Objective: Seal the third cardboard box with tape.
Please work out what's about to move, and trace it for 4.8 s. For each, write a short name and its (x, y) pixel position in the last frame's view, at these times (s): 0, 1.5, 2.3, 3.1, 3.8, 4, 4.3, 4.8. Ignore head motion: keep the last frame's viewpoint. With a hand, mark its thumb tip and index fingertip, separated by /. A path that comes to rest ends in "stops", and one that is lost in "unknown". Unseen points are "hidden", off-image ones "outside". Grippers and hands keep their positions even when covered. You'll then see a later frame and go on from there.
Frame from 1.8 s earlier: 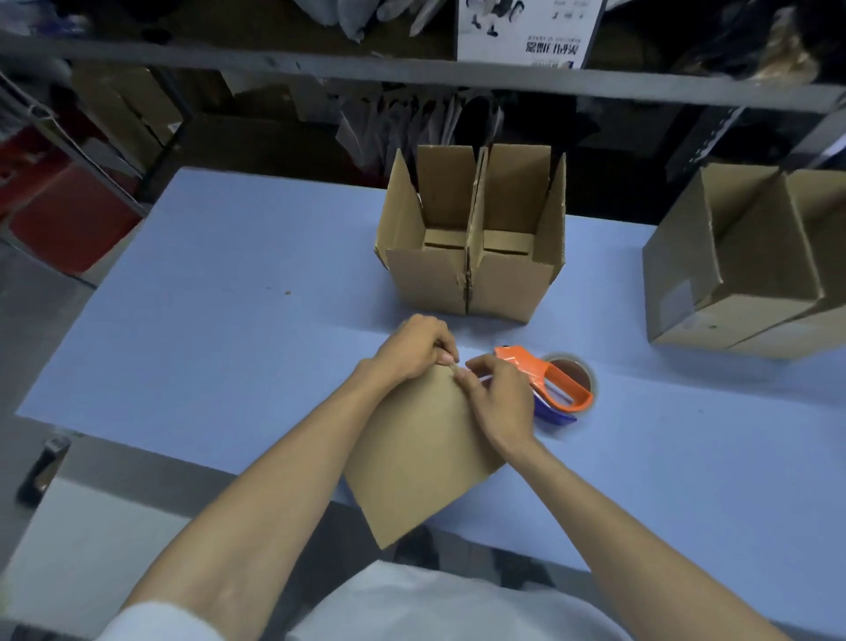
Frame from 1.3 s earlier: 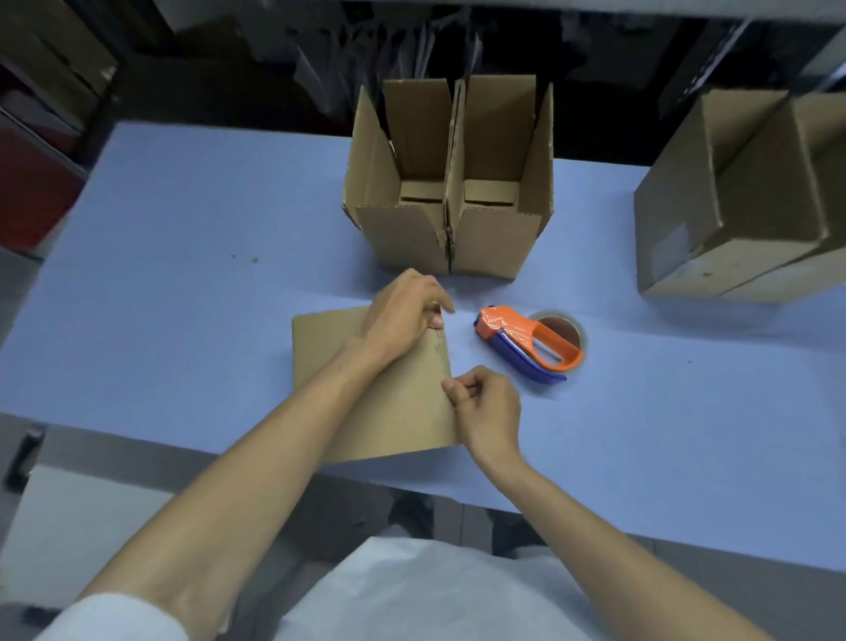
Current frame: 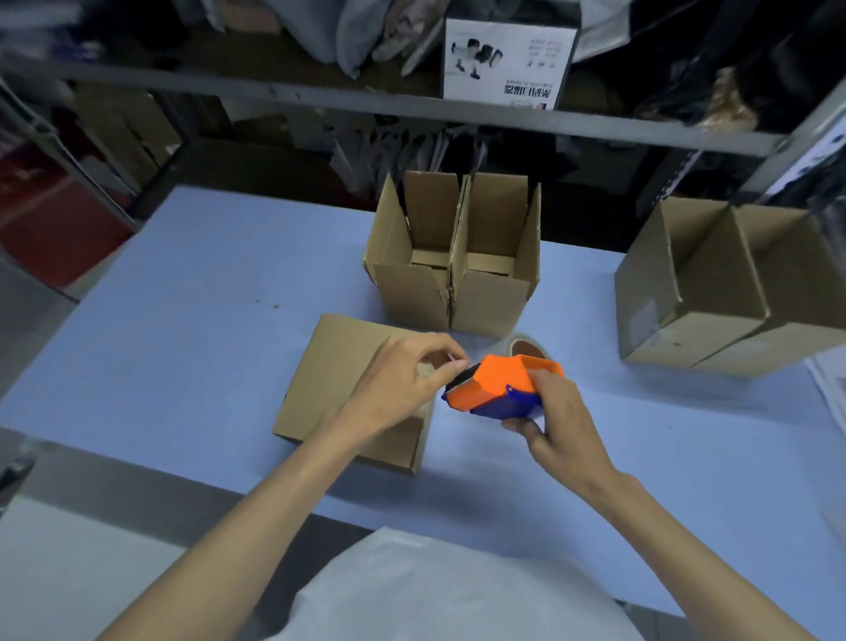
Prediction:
orange and blue tape dispenser: (504, 382) (512, 394) (510, 384) (490, 384) (505, 370) (499, 364) (494, 365) (491, 371)
left hand: (464, 361)/(467, 362) (387, 356)/(378, 366) (398, 356)/(389, 365) (426, 381)/(426, 366) (418, 378)/(434, 383) (437, 345)/(445, 335) (442, 340)/(455, 353) (435, 353)/(442, 364)
right hand: (509, 422)/(514, 385) (510, 428)/(514, 379) (510, 408)/(514, 364) (484, 402)/(492, 368) (498, 393)/(512, 367) (491, 395)/(501, 342) (484, 399)/(491, 341) (483, 406)/(489, 344)

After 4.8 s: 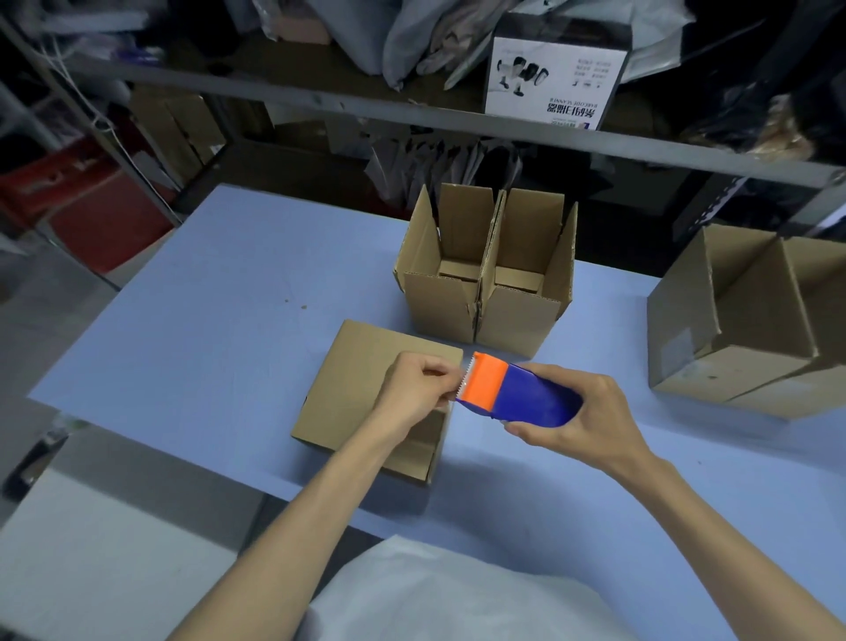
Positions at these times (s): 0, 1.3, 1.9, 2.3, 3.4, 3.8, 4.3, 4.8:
brown cardboard box: (378, 402) (378, 402) (378, 402) (381, 403) (380, 397) (378, 396) (448, 396) (440, 412)
orange and blue tape dispenser: (518, 393) (534, 428) (528, 433) (521, 433) (534, 388) (529, 399) (539, 404) (552, 411)
left hand: (460, 368)/(467, 380) (396, 378)/(387, 382) (408, 400)/(389, 398) (419, 401)/(401, 376) (450, 405)/(470, 399) (454, 392)/(442, 340) (428, 347)/(386, 331) (414, 359)/(374, 338)
right hand: (508, 427)/(517, 364) (535, 461)/(533, 412) (529, 463)/(531, 421) (522, 460)/(526, 424) (537, 417)/(532, 361) (520, 430)/(522, 383) (492, 368)/(515, 344) (468, 358)/(478, 335)

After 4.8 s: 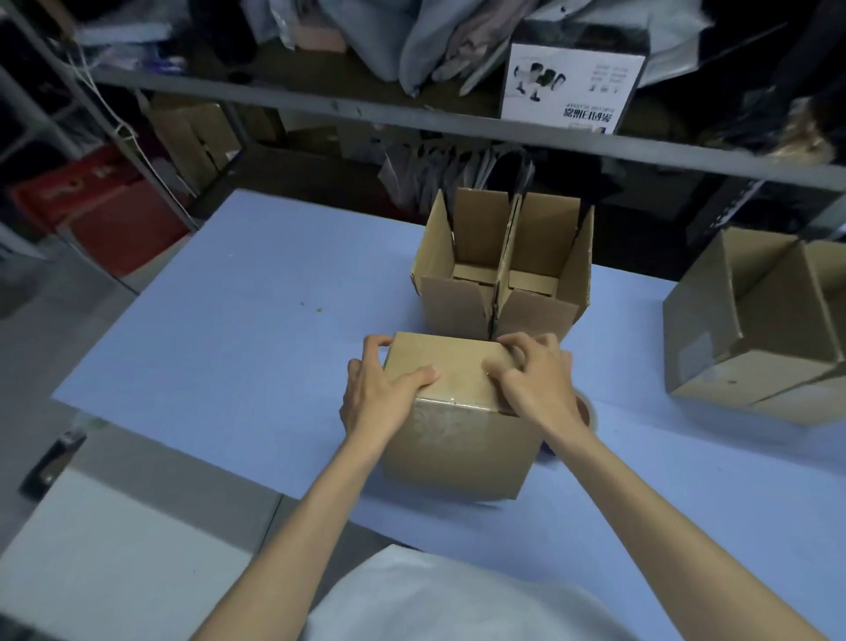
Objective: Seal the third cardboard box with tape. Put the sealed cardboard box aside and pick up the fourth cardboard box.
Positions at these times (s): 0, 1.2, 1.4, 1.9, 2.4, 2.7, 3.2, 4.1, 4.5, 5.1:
brown cardboard box: (460, 414) (463, 404) (463, 403) (462, 402) (463, 407) (514, 382) (727, 337) (642, 297) (651, 301) (666, 295)
left hand: (434, 361)/(394, 340) (441, 416)/(440, 352) (441, 418)/(441, 349) (440, 353)/(425, 369) (443, 353)/(430, 371) (474, 281)/(477, 291) (812, 291)/(755, 252) (632, 268)/(632, 238) (658, 255)/(640, 235) (521, 302)/(542, 303)
right hand: (488, 360)/(496, 337) (458, 426)/(453, 351) (442, 400)/(455, 342) (460, 378)/(456, 370) (482, 379)/(487, 376) (659, 279)/(653, 247) (844, 355)/outside (715, 298)/(730, 247) (722, 294)/(735, 256) (641, 329)/(638, 297)

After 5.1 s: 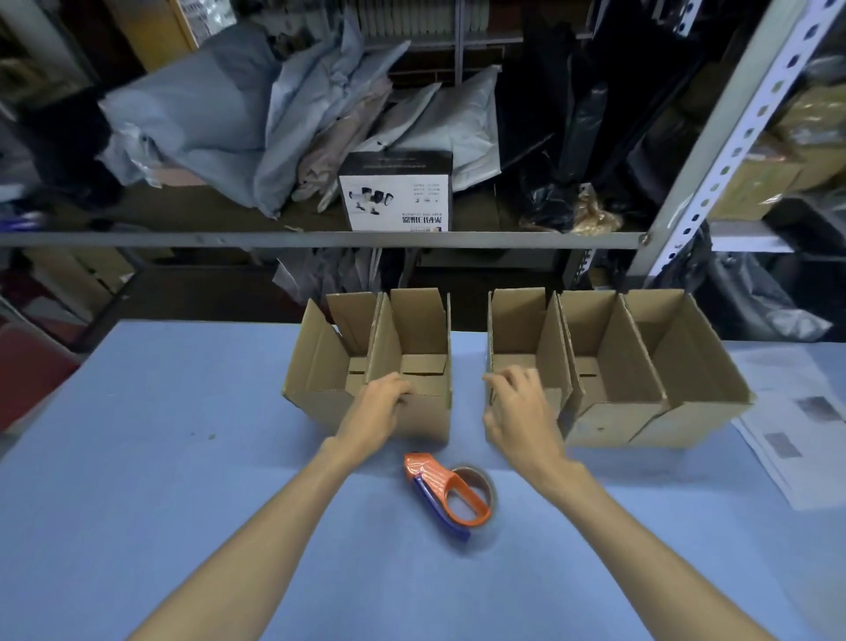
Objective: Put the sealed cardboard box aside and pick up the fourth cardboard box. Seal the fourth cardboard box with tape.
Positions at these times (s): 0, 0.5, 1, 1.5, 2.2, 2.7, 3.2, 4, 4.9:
brown cardboard box: (410, 363) (415, 388) (406, 374) (415, 368) (439, 356) (435, 350) (435, 415) (308, 548) (303, 543)
orange and blue tape dispenser: (449, 494) (449, 494) (449, 494) (449, 494) (472, 485) (482, 504) stops
left hand: (388, 403)/(410, 398) (402, 392)/(419, 384) (406, 404)/(419, 395) (407, 391)/(424, 383) (429, 367)/(448, 362) (428, 352)/(450, 345) (445, 359)/(434, 319) (384, 478)/(371, 465) (376, 492)/(380, 480)
right hand: (494, 408)/(487, 378) (440, 393)/(437, 392) (445, 411)/(442, 415) (442, 443)/(455, 438) (477, 522)/(455, 471) (459, 425)/(481, 410) (470, 354)/(466, 340) (377, 483)/(389, 482) (371, 545)/(375, 563)

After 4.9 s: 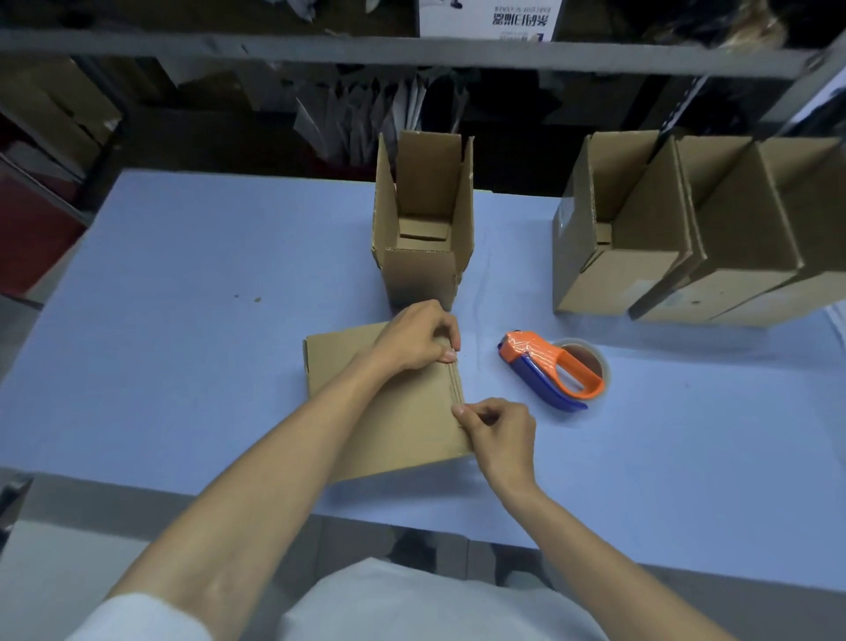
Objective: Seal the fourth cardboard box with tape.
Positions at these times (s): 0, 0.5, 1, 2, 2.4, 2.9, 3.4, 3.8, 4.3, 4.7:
orange and blue tape dispenser: (553, 370) (556, 365) (558, 368) (521, 387) (540, 400) (543, 414) (535, 416) (491, 413) (529, 404) (543, 383)
left hand: (455, 356)/(459, 345) (459, 412)/(443, 337) (458, 367)/(493, 322) (460, 367)/(463, 380) (397, 372)/(398, 385) (428, 396)/(414, 402) (441, 402)/(387, 382) (435, 408)/(427, 401) (442, 415)/(452, 408) (454, 350)/(476, 357)
right hand: (455, 404)/(461, 420) (531, 390)/(564, 364) (567, 405)/(571, 388) (514, 423)/(524, 372) (544, 438)/(540, 389) (542, 447)/(543, 398) (536, 445)/(538, 398) (489, 438)/(503, 403) (527, 428)/(544, 399) (535, 433)/(535, 354)

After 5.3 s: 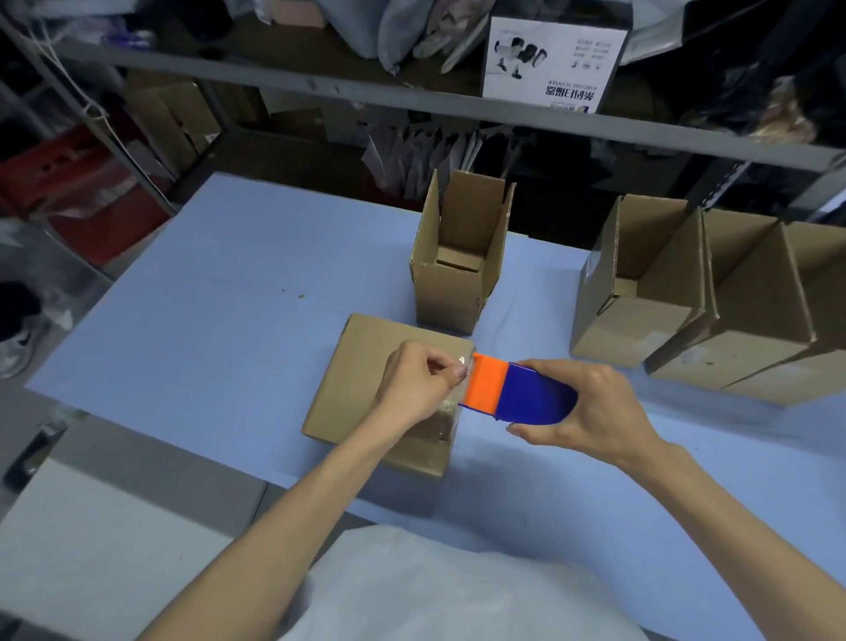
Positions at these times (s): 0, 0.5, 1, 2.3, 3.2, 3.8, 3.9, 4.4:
brown cardboard box: (389, 395) (389, 395) (389, 395) (398, 395) (401, 393) (444, 380) (471, 364) (446, 389)
orange and blue tape dispenser: (521, 393) (540, 409) (534, 405) (515, 407) (566, 400) (582, 412) stops
left hand: (462, 364)/(464, 374) (425, 366)/(425, 376) (439, 377)/(441, 383) (454, 394)/(461, 373) (459, 398)/(484, 398) (477, 316)/(474, 308) (442, 302)/(442, 293) (443, 399)/(415, 356)
right hand: (510, 435)/(517, 364) (534, 447)/(545, 394) (521, 433)/(537, 387) (507, 430)/(523, 394) (533, 393)/(542, 388) (505, 399)/(527, 381) (512, 381)/(541, 362) (448, 387)/(512, 342)

